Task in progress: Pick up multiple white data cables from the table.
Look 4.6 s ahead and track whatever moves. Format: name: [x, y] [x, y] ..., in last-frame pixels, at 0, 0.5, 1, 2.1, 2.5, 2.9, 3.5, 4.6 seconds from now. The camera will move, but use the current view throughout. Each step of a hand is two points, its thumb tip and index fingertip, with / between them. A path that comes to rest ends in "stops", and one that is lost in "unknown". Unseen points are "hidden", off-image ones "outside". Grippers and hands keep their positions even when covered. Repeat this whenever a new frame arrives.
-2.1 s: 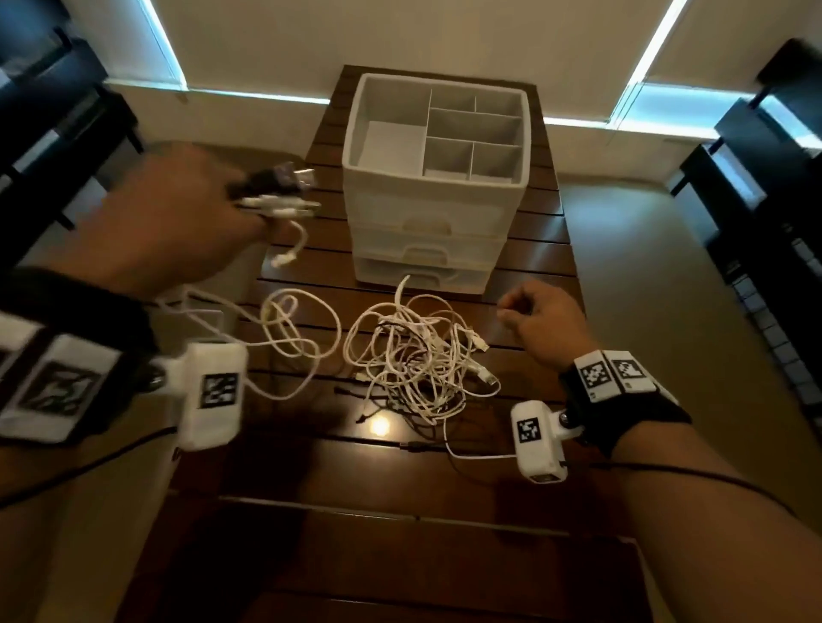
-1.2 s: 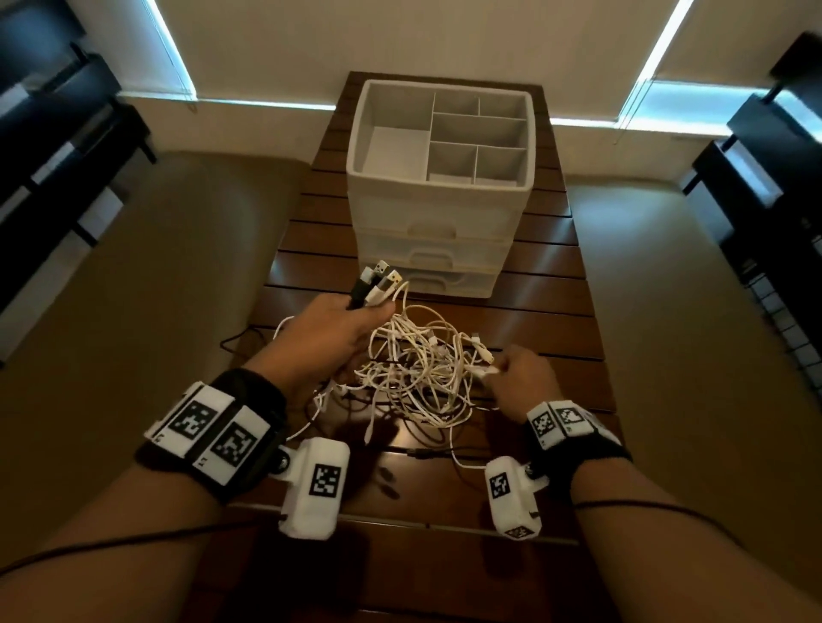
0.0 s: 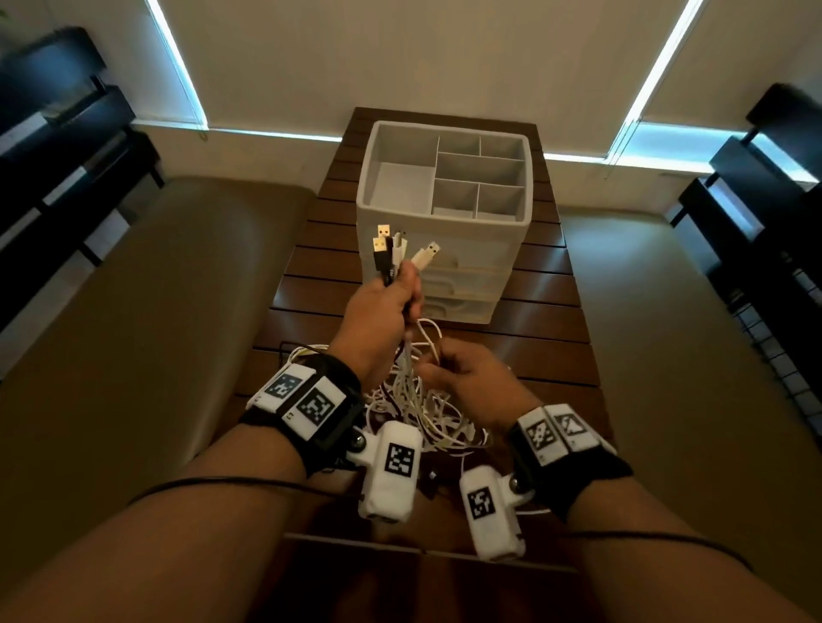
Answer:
bunch of white and black USB cables: [396, 257] [359, 231] [385, 225] [427, 297] [365, 263] [343, 232] [393, 267] [429, 307]
tangle of white cables: [424, 405] [415, 380] [420, 384] [423, 390] [429, 375] [434, 385] [428, 391] [425, 406]
left hand: [412, 262]/[422, 292] [381, 258]/[381, 262] [398, 250]/[394, 269] [424, 313]/[420, 326] [366, 278]/[362, 297] [344, 248]/[346, 255] [390, 277]/[388, 286] [410, 318]/[411, 327]
right hand: [418, 362]/[420, 367] [429, 350]/[433, 364] [445, 378]/[448, 383] [433, 318]/[421, 315] [444, 329]/[445, 336] [457, 345]/[456, 350] [450, 346]/[448, 351] [427, 342]/[422, 345]

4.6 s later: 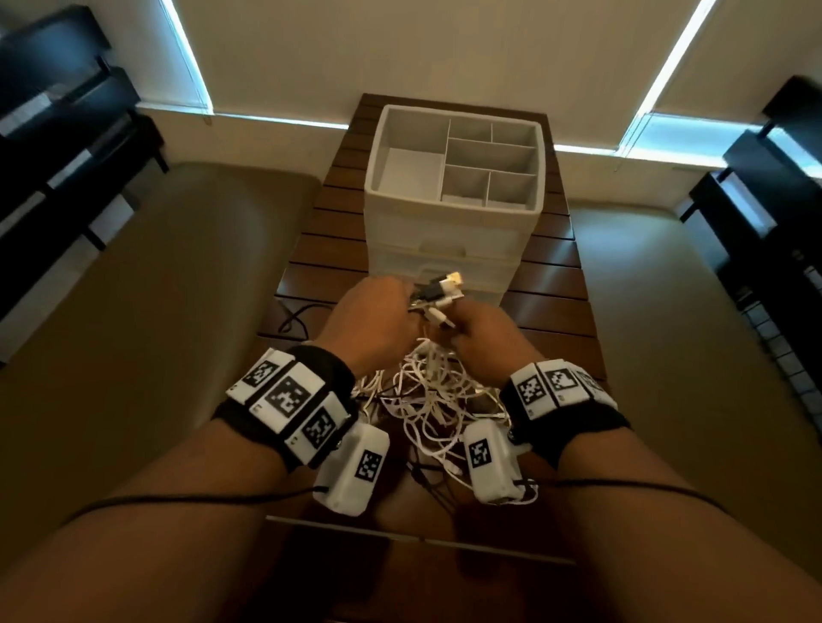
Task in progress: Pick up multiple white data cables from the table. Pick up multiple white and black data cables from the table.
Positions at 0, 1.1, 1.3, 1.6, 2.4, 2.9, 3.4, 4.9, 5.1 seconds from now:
bunch of white and black USB cables: [437, 295] [403, 261] [376, 229] [318, 102] [363, 294] [385, 275] [385, 270] [375, 246] [351, 182]
tangle of white cables: [430, 396] [433, 400] [429, 397] [443, 372] [433, 390] [435, 395] [436, 395] [438, 411] [443, 407]
left hand: [417, 306]/[418, 315] [411, 285]/[403, 296] [389, 240]/[384, 245] [325, 136]/[321, 163] [365, 311]/[361, 329] [395, 295]/[391, 314] [395, 286]/[408, 307] [391, 256]/[385, 280] [360, 202]/[345, 236]
right hand: [434, 332]/[428, 334] [428, 324]/[443, 279] [427, 324]/[427, 317] [395, 404]/[403, 410] [467, 339]/[478, 350] [459, 314]/[459, 330] [460, 329]/[442, 323] [435, 360]/[444, 370] [465, 362]/[476, 377]

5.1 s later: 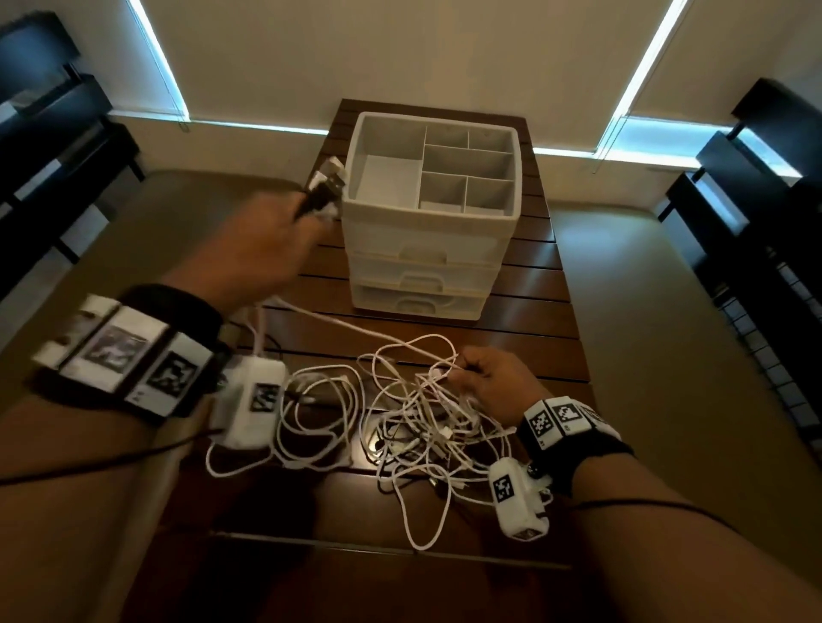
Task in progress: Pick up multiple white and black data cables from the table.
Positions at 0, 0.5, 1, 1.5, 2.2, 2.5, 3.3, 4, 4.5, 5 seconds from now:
bunch of white and black USB cables: [322, 193] [392, 288] [326, 259] [292, 246] [373, 309] [381, 315] [382, 308] [404, 290] [415, 299] [389, 264]
tangle of white cables: [426, 417] [411, 414] [422, 411] [425, 390] [412, 404] [416, 410] [425, 415] [429, 415] [423, 417] [413, 421]
left hand: [333, 213]/[319, 248] [410, 323]/[395, 326] [345, 285]/[330, 302] [311, 267]/[280, 295] [380, 312]/[377, 344] [391, 319]/[386, 350] [398, 312]/[388, 341] [416, 306]/[419, 314] [427, 311]/[428, 342] [402, 265]/[404, 312]
right hand: [448, 370]/[459, 385] [408, 309]/[407, 307] [419, 341]/[419, 306] [392, 443]/[380, 445] [447, 400]/[438, 392] [455, 400]/[452, 391] [467, 362]/[461, 364] [434, 337]/[431, 329] [433, 308]/[437, 312] [385, 346]/[384, 341]

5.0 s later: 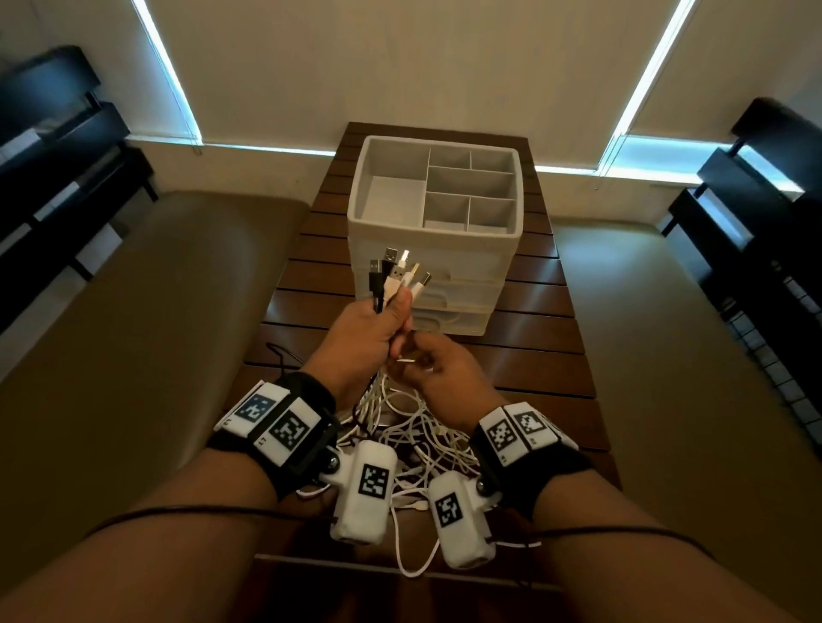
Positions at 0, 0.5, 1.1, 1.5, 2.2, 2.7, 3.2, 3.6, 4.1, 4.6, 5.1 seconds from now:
bunch of white and black USB cables: [394, 281] [354, 256] [360, 206] [327, 186] [382, 284] [412, 318] [376, 275] [414, 269] [369, 270] [289, 181] [429, 329]
tangle of white cables: [417, 437] [412, 429] [401, 427] [444, 409] [435, 424] [426, 428] [424, 393] [416, 410] [441, 376] [465, 381] [442, 411]
left hand: [407, 283]/[409, 328] [381, 263]/[370, 302] [385, 213]/[372, 249] [332, 206]/[317, 219] [393, 308]/[381, 320] [414, 341]/[398, 355] [394, 295]/[387, 313] [427, 292]/[415, 312] [385, 289]/[360, 285] [323, 213]/[296, 215] [465, 385]/[444, 354]
right hand: [390, 362]/[389, 357] [412, 353]/[415, 365] [408, 420]/[412, 425] [440, 363]/[450, 378] [430, 380]/[431, 384] [412, 382]/[410, 379] [435, 390]/[423, 340] [415, 354]/[418, 357] [452, 352]/[456, 353] [478, 359]/[480, 350] [448, 357]/[449, 342]

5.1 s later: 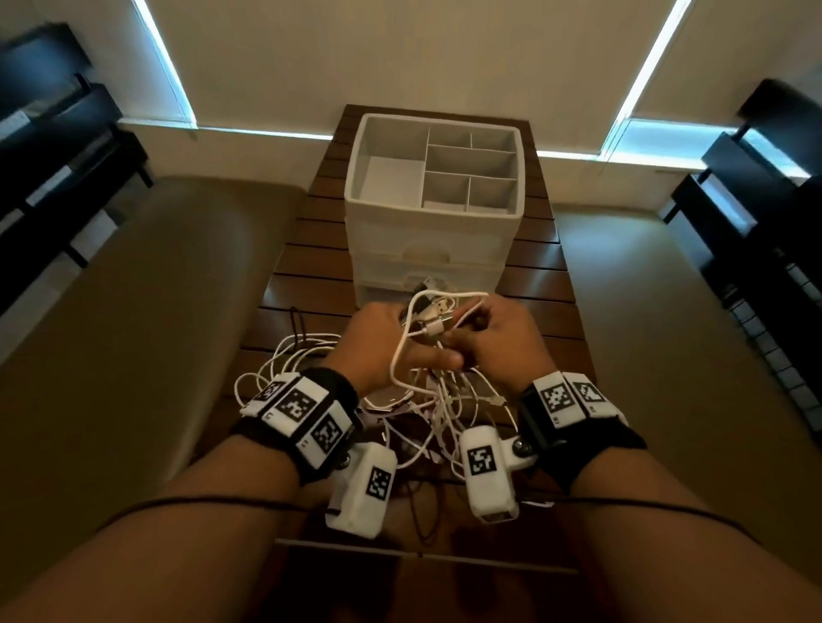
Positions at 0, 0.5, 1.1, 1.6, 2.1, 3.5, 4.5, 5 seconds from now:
bunch of white and black USB cables: [428, 310] [393, 292] [341, 260] [351, 240] [252, 160] [307, 287] [341, 298] [293, 280]
tangle of white cables: [441, 392] [430, 366] [437, 400] [408, 400] [431, 375] [483, 369] [483, 369] [478, 364]
left hand: [464, 366]/[442, 336] [413, 316]/[407, 343] [371, 267]/[358, 283] [409, 282]/[380, 276] [279, 209]/[253, 204] [330, 297]/[320, 330] [365, 303]/[351, 330] [318, 301]/[297, 326]
right hand: [447, 339]/[448, 323] [447, 359]/[459, 359] [477, 307]/[474, 320] [359, 312]/[373, 312] [402, 456]/[379, 415] [348, 445]/[373, 457] [363, 397]/[354, 414] [414, 394]/[423, 406]

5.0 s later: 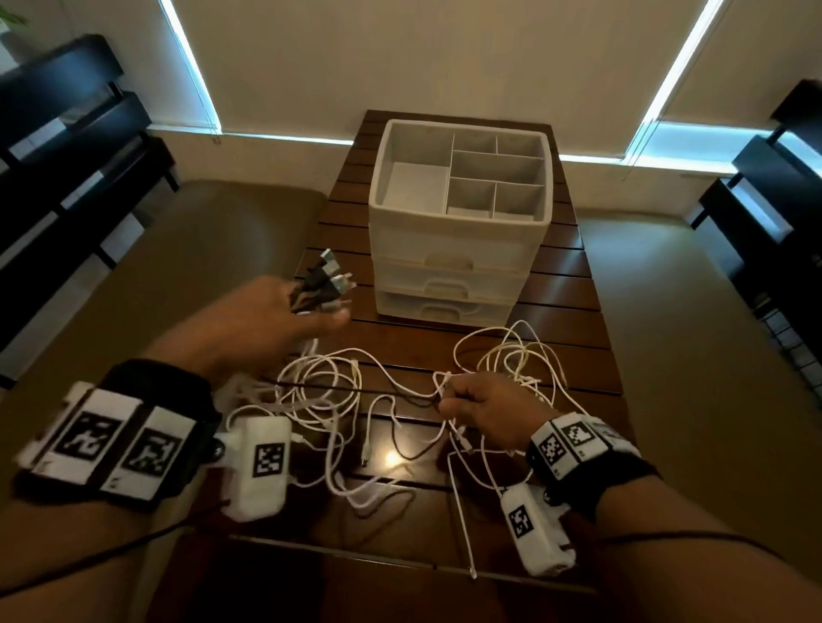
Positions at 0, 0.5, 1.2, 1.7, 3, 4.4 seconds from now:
bunch of white and black USB cables: [321, 286] [376, 284] [370, 250] [418, 291] [383, 233] [395, 250]
tangle of white cables: [507, 375] [468, 424] [478, 428] [471, 424] [475, 387] [448, 396]
left hand: [346, 308]/[324, 333] [417, 302]/[405, 315] [381, 288]/[379, 296] [431, 325]/[425, 333] [374, 259]/[369, 259] [394, 276]/[388, 280]
right hand: [438, 403]/[447, 415] [421, 330]/[429, 337] [455, 359]/[462, 364] [439, 320]/[423, 308] [456, 319]/[465, 337] [452, 305]/[449, 330]

